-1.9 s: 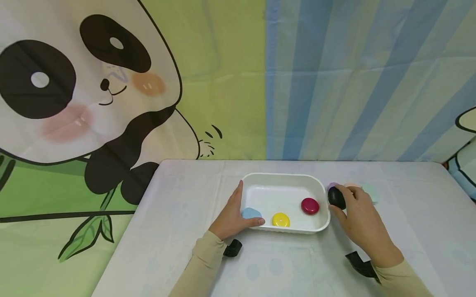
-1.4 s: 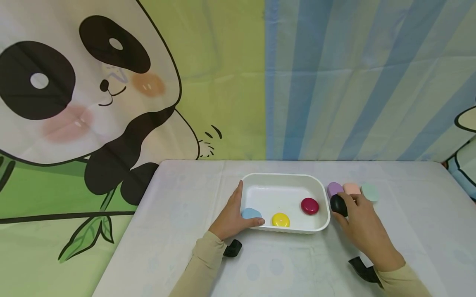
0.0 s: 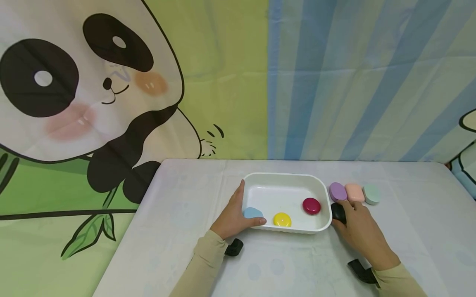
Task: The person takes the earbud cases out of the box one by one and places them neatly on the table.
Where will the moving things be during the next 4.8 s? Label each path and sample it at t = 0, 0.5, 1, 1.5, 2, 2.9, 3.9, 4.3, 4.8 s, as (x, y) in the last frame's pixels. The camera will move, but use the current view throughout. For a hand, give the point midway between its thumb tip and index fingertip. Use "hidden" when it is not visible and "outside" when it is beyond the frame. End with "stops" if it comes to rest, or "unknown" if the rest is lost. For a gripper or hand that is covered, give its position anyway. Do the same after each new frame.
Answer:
dark red earbud case: (312, 205) (312, 205) (312, 205) (312, 205) (312, 205) (304, 205) (301, 199) (307, 196) (319, 197)
right hand: (335, 212) (339, 207) (329, 200) (309, 200) (303, 202) (308, 205) (300, 202) (306, 201) (318, 201)

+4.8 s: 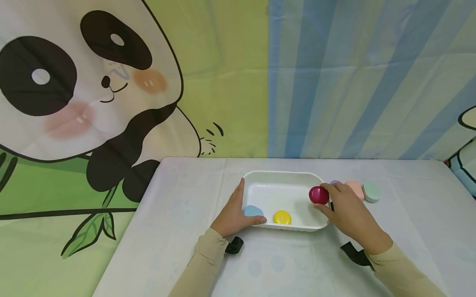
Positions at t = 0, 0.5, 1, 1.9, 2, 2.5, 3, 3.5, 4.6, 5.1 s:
dark red earbud case: (319, 196) (331, 198) (345, 202) (360, 209) stops
right hand: (318, 200) (330, 203) (343, 206) (359, 209) (359, 210) (358, 215) (358, 210) (343, 201) (299, 201) (286, 207)

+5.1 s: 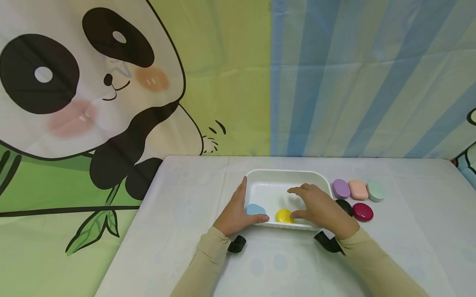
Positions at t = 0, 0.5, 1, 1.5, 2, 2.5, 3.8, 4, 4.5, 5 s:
yellow earbud case: (284, 216) (284, 216) (284, 216) (284, 213) (284, 210) (290, 205) (324, 196) (330, 196) (344, 198) (360, 203)
right hand: (288, 207) (284, 212) (282, 215) (282, 214) (283, 211) (288, 208) (323, 200) (330, 199) (345, 202) (360, 208)

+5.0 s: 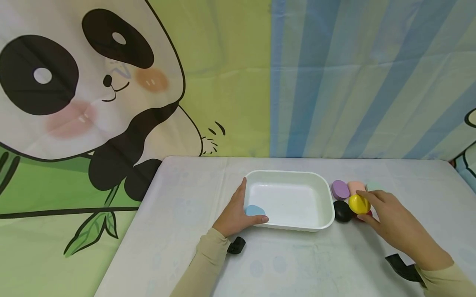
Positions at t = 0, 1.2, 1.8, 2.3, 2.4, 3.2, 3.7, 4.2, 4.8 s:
yellow earbud case: (359, 204) (383, 212) (384, 216) stops
right hand: (360, 209) (385, 217) (386, 222) (385, 222) (385, 221) (351, 201) (314, 198) (282, 201) (266, 206)

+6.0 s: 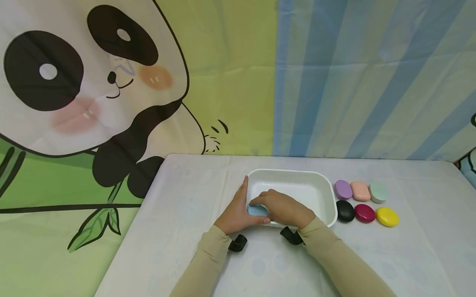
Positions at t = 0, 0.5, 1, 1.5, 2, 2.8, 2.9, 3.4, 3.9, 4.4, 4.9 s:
light blue earbud case: (257, 210) (262, 209) (266, 206) (277, 202) (287, 199) (311, 201) (316, 202) (336, 209) (346, 218) (351, 227) (347, 233)
right hand: (255, 215) (258, 213) (262, 209) (276, 202) (285, 201) (310, 205) (315, 205) (335, 212) (344, 221) (349, 231) (346, 236)

